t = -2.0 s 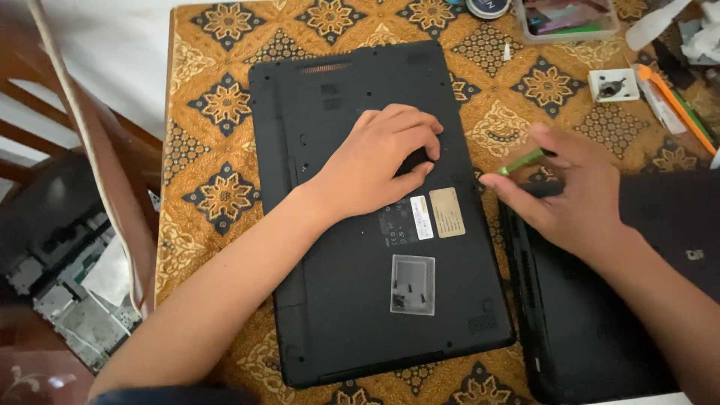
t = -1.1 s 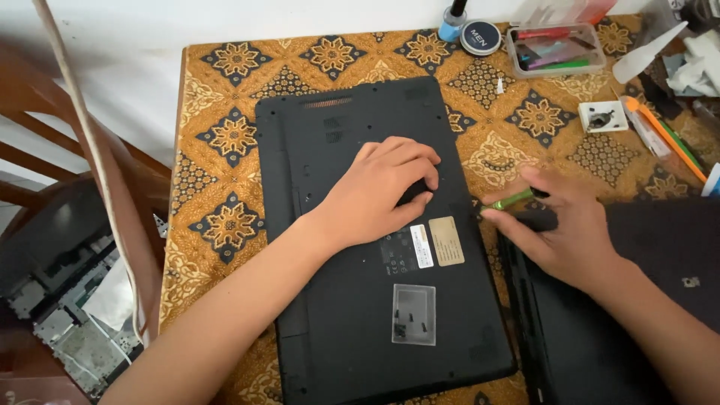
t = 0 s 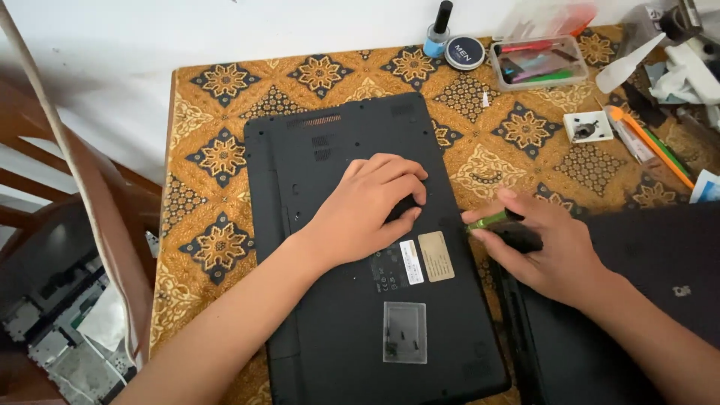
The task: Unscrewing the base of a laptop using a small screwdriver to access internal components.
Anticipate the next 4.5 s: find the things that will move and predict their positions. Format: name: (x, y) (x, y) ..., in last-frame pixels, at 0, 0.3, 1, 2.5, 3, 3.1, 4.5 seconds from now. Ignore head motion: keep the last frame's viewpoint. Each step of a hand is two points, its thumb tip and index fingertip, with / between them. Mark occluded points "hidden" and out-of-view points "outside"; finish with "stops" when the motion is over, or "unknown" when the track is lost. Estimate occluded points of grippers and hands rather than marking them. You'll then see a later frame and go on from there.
green precision screwdriver: (491, 219) (494, 218) (490, 220) (562, 212) (578, 260) (576, 264) (574, 234)
left hand: (414, 210)/(417, 209) (415, 211)/(418, 209) (415, 211)/(417, 209) (424, 308)/(413, 318) (451, 281)/(447, 284) (460, 259)/(467, 231) (478, 257)/(485, 255)
right hand: (485, 239)/(499, 184) (474, 233)/(485, 193) (472, 233)/(496, 214) (518, 225)/(593, 181) (531, 263)/(643, 233) (546, 279)/(618, 241) (540, 251)/(626, 190)

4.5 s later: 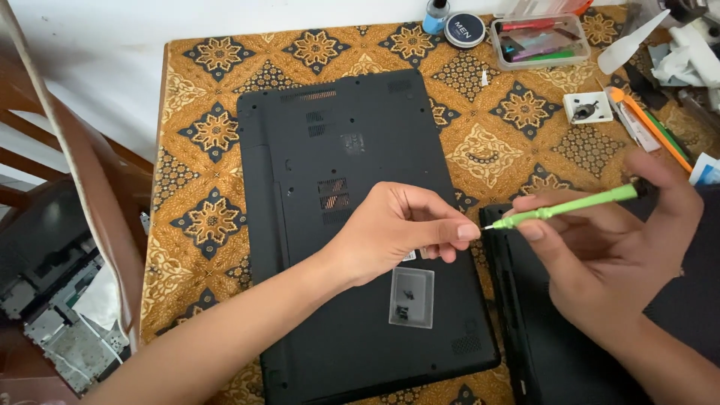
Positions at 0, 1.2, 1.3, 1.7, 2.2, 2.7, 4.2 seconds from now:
green precision screwdriver: (566, 207) (513, 359) (512, 359) (519, 356) (523, 356) (523, 364) (534, 381)
left hand: (469, 231)/(476, 230) (500, 359)/(515, 341) (498, 355)/(514, 340) (501, 348)/(517, 334) (482, 338)/(513, 322) (408, 376)/(440, 252) (406, 358)/(422, 258)
right hand: (532, 226)/(620, 159) (521, 377)/(513, 350) (520, 378)/(507, 344) (530, 385)/(516, 320) (527, 383)/(523, 320) (517, 382)/(538, 344) outside/(540, 369)

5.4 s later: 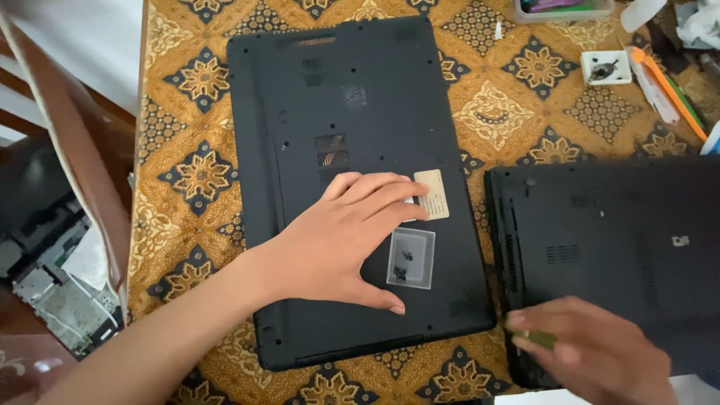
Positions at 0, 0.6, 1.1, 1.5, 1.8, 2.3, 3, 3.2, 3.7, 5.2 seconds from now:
green precision screwdriver: (538, 336) (528, 344) (541, 326) (605, 260) (501, 185) (479, 106) (488, 112) (488, 118) (482, 134) outside
small clear plastic screw tray: (411, 258) (411, 258) (411, 258) (411, 265) (418, 263) (423, 271) (412, 266) stops
left hand: (405, 312)/(426, 214) (404, 314)/(426, 214) (407, 311)/(427, 217) (410, 262)/(409, 252) (413, 261)/(410, 253) (417, 245)/(408, 261) (379, 199)/(382, 182) (377, 195)/(382, 176) (374, 197)/(378, 183) (356, 28)/outside
right hand: (538, 350)/(528, 312) (526, 348)/(502, 310) (518, 340)/(515, 301) (566, 290)/(592, 224) (485, 221)/(499, 126) (457, 124)/(490, 23) (467, 132)/(530, 24) (469, 139)/(535, 27) (455, 162)/(539, 51) outside

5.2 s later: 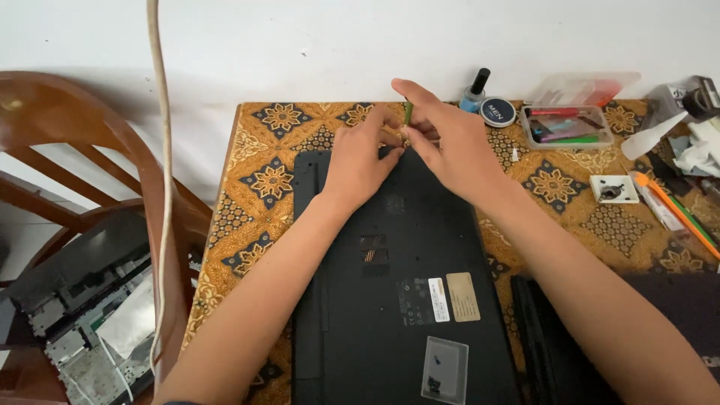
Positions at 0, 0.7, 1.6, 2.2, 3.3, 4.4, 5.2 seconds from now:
left hand: (398, 153)/(398, 130) (370, 168)/(375, 154) (386, 204)/(385, 189) (385, 204)/(384, 187) (386, 204)/(379, 183) (389, 202)/(379, 181) (449, 373)/(434, 370)

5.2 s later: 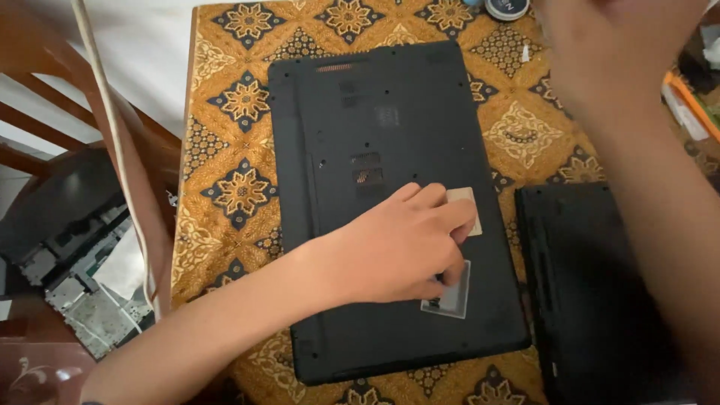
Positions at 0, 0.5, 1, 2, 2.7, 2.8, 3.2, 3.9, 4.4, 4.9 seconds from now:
green precision screwdriver: hidden hidden hidden hidden outside (512, 17) (447, 79) (438, 95) (438, 94) (452, 82)
small clear plastic screw tray: (449, 292) (441, 243) (443, 242) (430, 235) stops
tiny black screw: hidden hidden hidden hidden hidden hidden hidden (390, 109) (390, 105) (397, 95)
left hand: (448, 286)/(433, 285) (416, 214)/(411, 232) (430, 245)/(428, 244) (435, 213)/(435, 220) (407, 114)/(419, 108) (391, 102)/(403, 91) (387, 102)/(396, 90) (385, 101)/(393, 91) (386, 100)/(394, 91) (389, 101)/(400, 89)

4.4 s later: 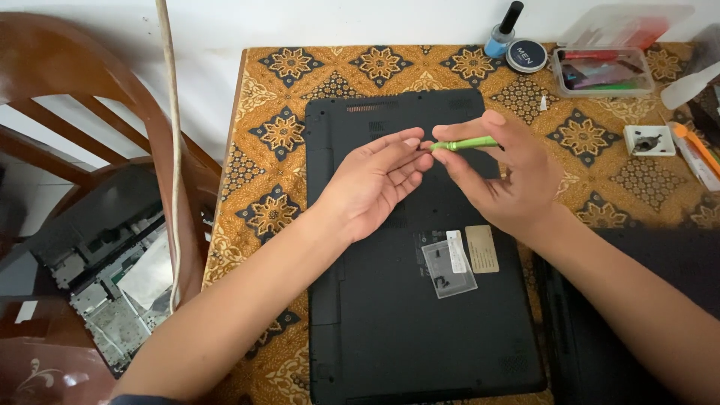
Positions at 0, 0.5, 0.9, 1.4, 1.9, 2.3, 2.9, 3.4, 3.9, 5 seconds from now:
green precision screwdriver: (466, 143) (479, 133) (506, 95) (422, 48) (311, 46) (373, 70) (339, 38) (323, 44) (324, 52) (324, 56)
tiny black screw: (420, 147) (426, 139) (437, 135) hidden hidden hidden hidden hidden hidden hidden
left hand: (414, 141)/(422, 133) (417, 142)/(428, 131) (426, 144)/(436, 132) (390, 118)/(389, 106) (321, 98)/(305, 80) (380, 121)/(364, 95) (337, 95)/(315, 71) (329, 95)/(305, 77) (304, 97)/(298, 77) (273, 115)/(292, 85)
right hand: (443, 152)/(490, 114) (451, 140)/(486, 110) (467, 117)/(542, 41) (394, 78)/(399, 59) (310, 72)/(285, 12) (379, 96)/(348, 36) (336, 70)/(318, 3) (326, 70)/(301, 12) (328, 75)/(303, 17) (329, 80)/(303, 28)

